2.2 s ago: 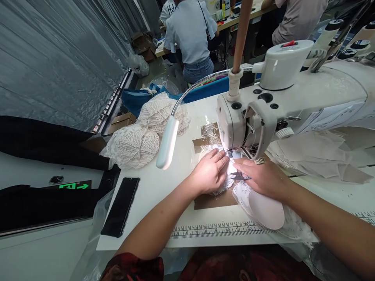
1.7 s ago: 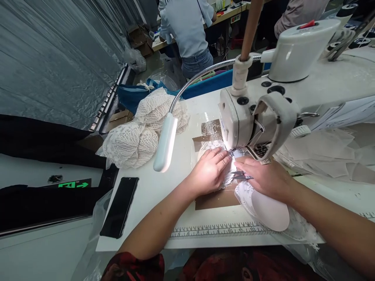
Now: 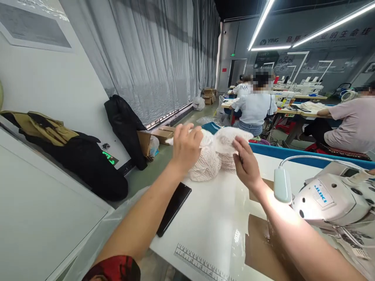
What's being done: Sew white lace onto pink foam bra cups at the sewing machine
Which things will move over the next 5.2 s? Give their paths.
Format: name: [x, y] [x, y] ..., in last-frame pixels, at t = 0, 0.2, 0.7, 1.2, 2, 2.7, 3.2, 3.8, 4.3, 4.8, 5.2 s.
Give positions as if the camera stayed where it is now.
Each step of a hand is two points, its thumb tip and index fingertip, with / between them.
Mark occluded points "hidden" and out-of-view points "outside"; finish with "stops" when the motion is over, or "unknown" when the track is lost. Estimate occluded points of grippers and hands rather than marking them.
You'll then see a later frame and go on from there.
lace-covered foam bra cup: [196, 140] [201, 163] [202, 156] stops
lace-covered foam bra cup: [230, 140] [227, 148] [228, 144] stops
pink foam cup with white lace: hidden hidden hidden hidden outside outside outside [277, 256] [270, 242] [222, 201] [222, 201]
left hand: [198, 146]/[203, 143] [214, 166]/[210, 152] [244, 207]/[246, 189] outside outside outside [280, 241]/[278, 255] outside outside/[298, 264] outside/[287, 247] outside
right hand: [236, 156]/[230, 143] [234, 158]/[229, 148] outside/[330, 271] outside outside outside outside [289, 254]/[279, 231] outside outside outside

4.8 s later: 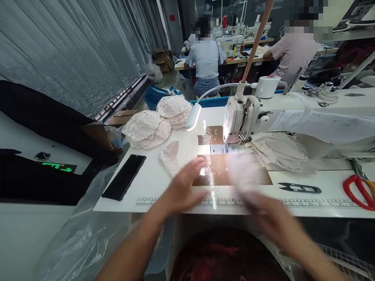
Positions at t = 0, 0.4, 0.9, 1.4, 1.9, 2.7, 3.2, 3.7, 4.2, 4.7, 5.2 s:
pink foam cup with white lace: [246, 176] [237, 200] [238, 215] [235, 188] [228, 184] [218, 200] [220, 198] [227, 193] [223, 193] [212, 155] [217, 165]
left hand: [204, 191]/[206, 166] [201, 203]/[204, 206] [226, 213]/[230, 187] [222, 185]/[217, 185] [235, 195]/[232, 178] [220, 204]/[222, 198] [220, 189]/[219, 192] [225, 184]/[224, 187] [223, 171]/[216, 178] [231, 160]/[229, 167] [227, 161]/[229, 160]
right hand: [241, 213]/[236, 211] [256, 193]/[261, 196] [236, 213]/[230, 208] [248, 174]/[245, 181] [231, 187]/[236, 193] [222, 193]/[225, 201] [222, 188]/[227, 196] [227, 180]/[232, 189] [230, 173]/[231, 179] [239, 158]/[233, 161] [237, 165]/[230, 164]

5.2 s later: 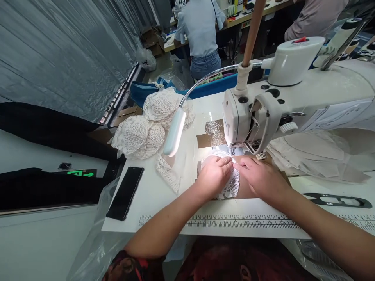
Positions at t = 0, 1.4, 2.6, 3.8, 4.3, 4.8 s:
pink foam cup with white lace: [221, 175] [164, 168] stops
pink foam cup with white lace: [169, 169] hidden hidden [231, 205] [229, 208] [230, 215]
left hand: [233, 169]/[236, 166] [184, 162]/[179, 156] [213, 213]/[211, 180] [207, 213]/[215, 205] [232, 230]/[232, 204] [215, 241]/[208, 199]
right hand: [247, 171]/[237, 169] [242, 167]/[234, 161] unknown

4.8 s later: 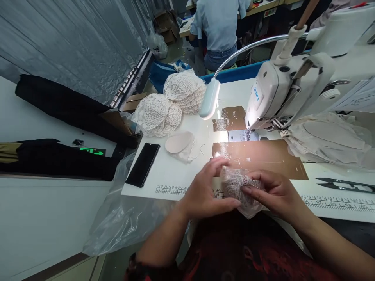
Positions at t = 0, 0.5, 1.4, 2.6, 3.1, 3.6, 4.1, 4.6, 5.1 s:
pink foam cup with white lace: [241, 190] [245, 194] [250, 189] [199, 143] [229, 143] [229, 140] [227, 138] [234, 154] [234, 165]
left hand: [234, 200]/[228, 167] [246, 188]/[245, 187] [253, 174]/[245, 179] [202, 131]/[200, 139] [252, 158]/[247, 160] [248, 145]/[249, 142] [244, 140]/[246, 136] [234, 160]/[246, 159] [238, 150]/[238, 147]
right hand: [244, 186]/[243, 186] [247, 178]/[249, 186] [253, 173]/[249, 173] [278, 156]/[271, 154] [258, 153]/[250, 155] [262, 151]/[248, 144] [263, 151]/[248, 144] [260, 148]/[250, 145] [256, 154]/[246, 154]

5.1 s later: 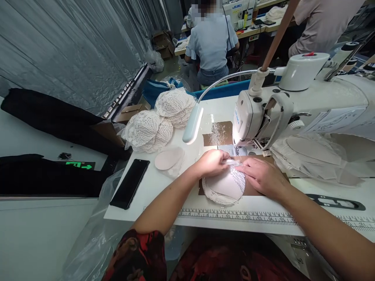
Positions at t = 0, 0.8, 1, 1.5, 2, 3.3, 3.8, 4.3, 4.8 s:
pink foam cup with white lace: [224, 183] [231, 181] [231, 181] [226, 173] [221, 167] stops
left hand: [227, 167]/[228, 164] [234, 173]/[237, 167] [233, 172]/[239, 163] [229, 168]/[237, 156] [231, 169]/[228, 172] [229, 177]/[240, 173] [232, 178]/[241, 173] stops
right hand: [245, 171]/[236, 170] [252, 168]/[243, 167] [251, 168]/[238, 161] [249, 164]/[239, 160] [252, 164]/[244, 164] [254, 176]/[245, 179] [252, 176]/[245, 179] [253, 176]/[246, 179] [254, 174]/[244, 173]

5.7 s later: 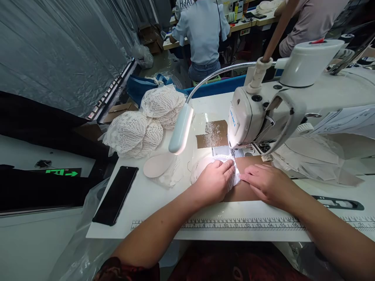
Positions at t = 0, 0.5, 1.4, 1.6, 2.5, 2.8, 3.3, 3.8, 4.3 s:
pink foam cup with white lace: [216, 170] [216, 165] [213, 153] [212, 152] [218, 177] [219, 179] [220, 177] [219, 178] [217, 172]
left hand: [228, 180]/[235, 167] [224, 175]/[234, 162] [224, 164]/[233, 160] [221, 161]/[231, 157] [225, 166]/[225, 163] [231, 168]/[231, 160] [232, 169]/[231, 163] [232, 174]/[229, 169] [230, 171]/[231, 160]
right hand: [252, 180]/[242, 181] [249, 175]/[239, 175] [247, 166]/[234, 160] [245, 165]/[232, 158] [246, 168]/[233, 164] [245, 170]/[233, 168] [243, 173]/[236, 175] [248, 169]/[235, 165] [248, 168]/[235, 163]

